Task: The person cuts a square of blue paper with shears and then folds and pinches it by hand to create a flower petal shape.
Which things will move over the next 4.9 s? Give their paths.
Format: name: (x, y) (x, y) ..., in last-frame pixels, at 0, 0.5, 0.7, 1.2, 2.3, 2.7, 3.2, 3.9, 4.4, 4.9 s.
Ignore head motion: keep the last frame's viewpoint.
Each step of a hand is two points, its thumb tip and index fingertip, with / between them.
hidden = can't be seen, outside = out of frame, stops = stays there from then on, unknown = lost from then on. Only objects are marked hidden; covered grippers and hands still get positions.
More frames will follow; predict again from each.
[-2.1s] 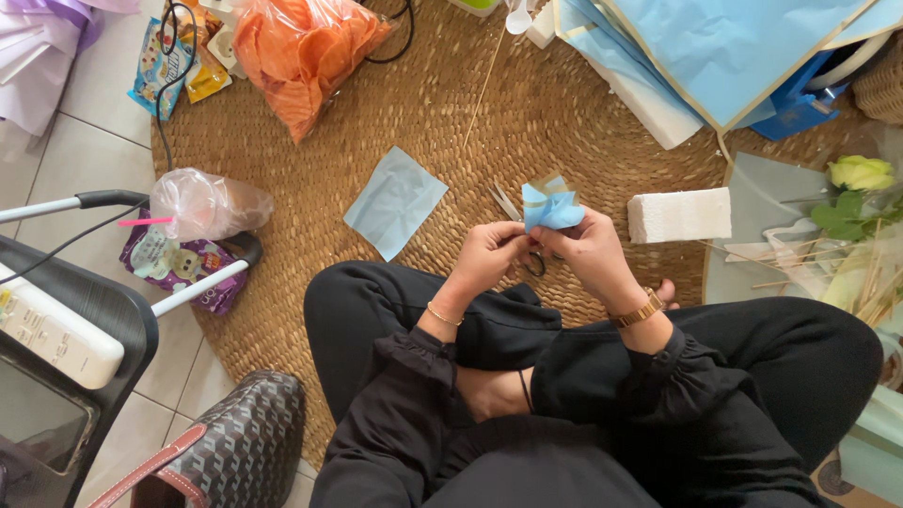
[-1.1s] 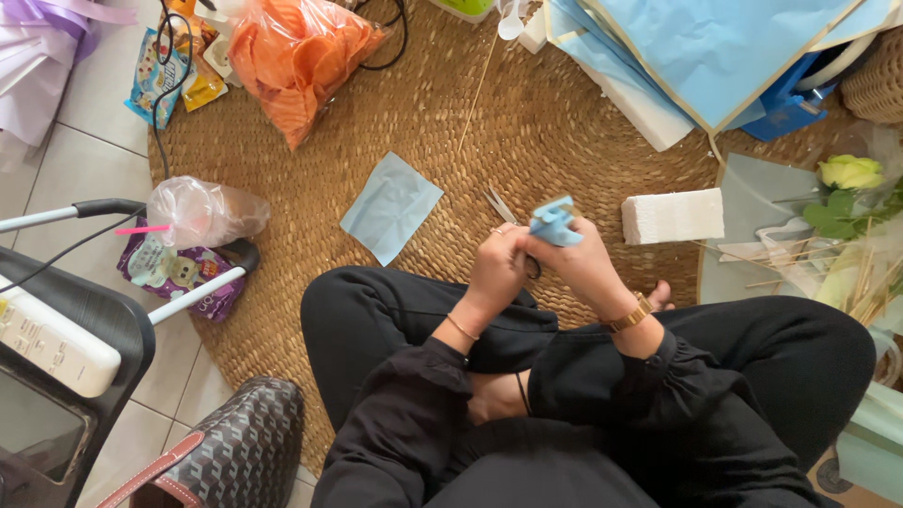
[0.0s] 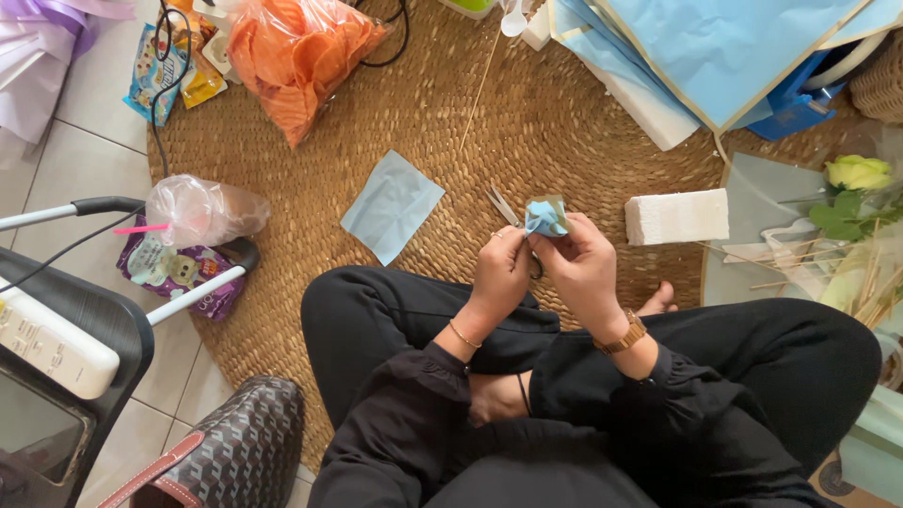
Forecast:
blue paper square with gold edge: (545, 217) (544, 234) (539, 227) (449, 184) (539, 227) (532, 202) (531, 201) (517, 211) (532, 220) (480, 174)
left hand: (527, 236)/(535, 248) (525, 239)/(534, 246) (518, 237)/(527, 239) (451, 209)/(456, 207) (539, 262)/(545, 269) (516, 221)/(517, 215) (495, 205)/(503, 206) (510, 220)/(510, 214) (515, 232)/(515, 203) (455, 207)/(460, 200)
right hand: (533, 234)/(540, 226) (542, 240)/(534, 233) (537, 237)/(540, 217) (527, 237)/(535, 209) (540, 256)/(543, 225) (546, 229)/(561, 236) (546, 223)/(554, 210) (532, 244)/(533, 199) (555, 235)/(558, 201) (532, 246)/(542, 191)

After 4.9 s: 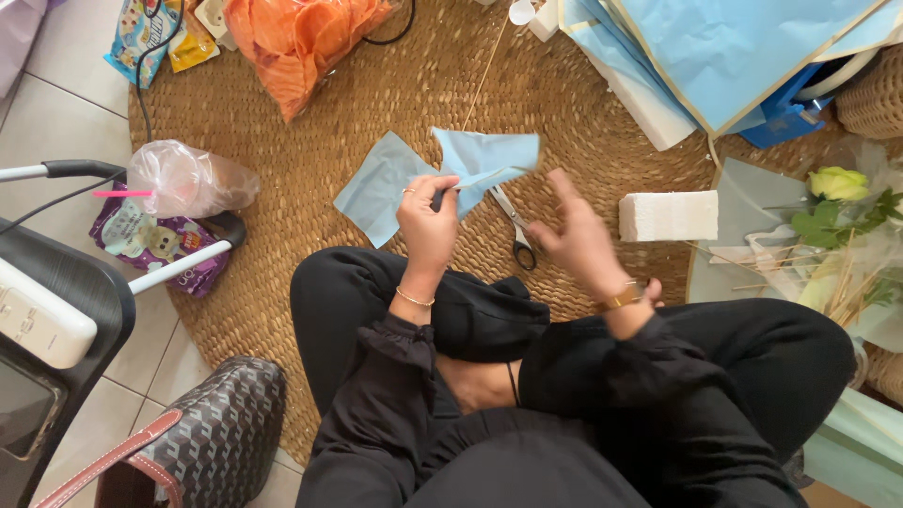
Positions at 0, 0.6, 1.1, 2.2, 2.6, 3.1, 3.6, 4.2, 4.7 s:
blue paper square with gold edge: (483, 159) (530, 213) (530, 191) (513, 199) (510, 186) (534, 192) stops
left hand: (455, 192)/(461, 185) (499, 217)/(493, 210) (470, 178)/(477, 181) (516, 205)/(512, 191) (515, 203)/(507, 208) (522, 204)/(513, 216) (526, 217)/(524, 219) (515, 213)/(514, 218) (510, 213)/(508, 215)
right hand: (530, 235)/(543, 181) (570, 249)/(556, 178) (577, 203)/(580, 219) (528, 221)/(543, 212) (546, 213)/(546, 180) (533, 201)/(538, 220) (533, 201)/(543, 210) (524, 206)/(537, 209) (525, 212)/(538, 214)

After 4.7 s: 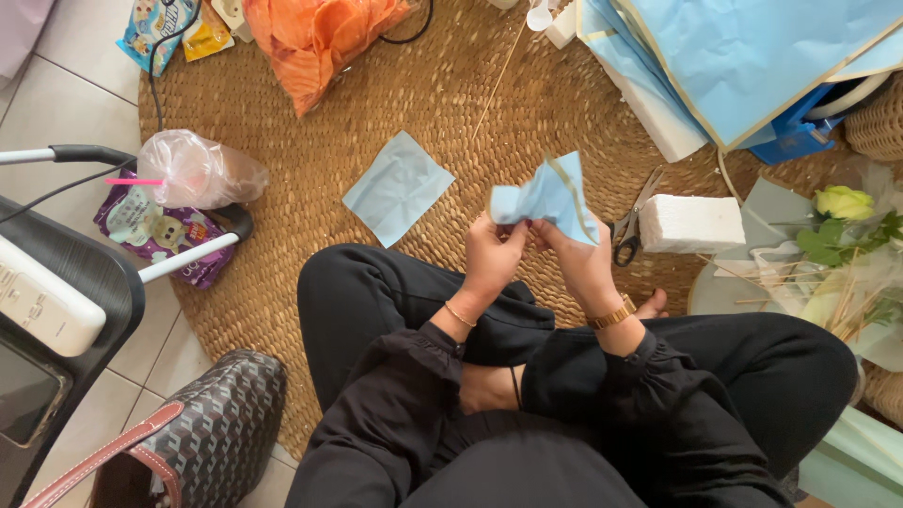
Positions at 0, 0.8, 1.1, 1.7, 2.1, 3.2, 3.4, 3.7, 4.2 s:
left hand: (520, 218)/(519, 220) (522, 220)/(528, 216) (525, 223)/(524, 218) (534, 230)/(533, 222) (531, 225)/(530, 222) (532, 231)/(522, 228) (528, 226)/(523, 234) stops

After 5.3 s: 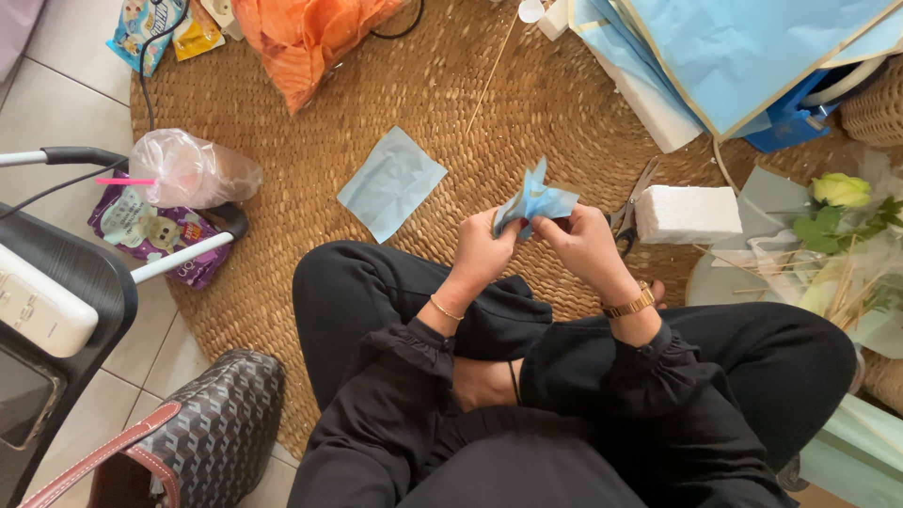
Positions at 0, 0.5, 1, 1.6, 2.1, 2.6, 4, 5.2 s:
blue paper square with gold edge: (533, 202) (540, 206) (534, 205) (529, 203) (529, 205) (535, 203) (533, 202) (520, 189)
left hand: (520, 222)/(519, 219) (521, 223)/(525, 228) (532, 230)/(521, 235) (528, 229)/(517, 229) (530, 231)/(523, 239) (524, 224)/(522, 222) (523, 229)/(523, 228) (498, 209)/(487, 208)
right hand: (533, 216)/(536, 225) (534, 221)/(535, 225) (537, 220)/(539, 223) (538, 211)/(540, 213) (539, 207)/(543, 203) (525, 217)/(535, 209) (532, 220)/(534, 219) (527, 210)/(532, 211)

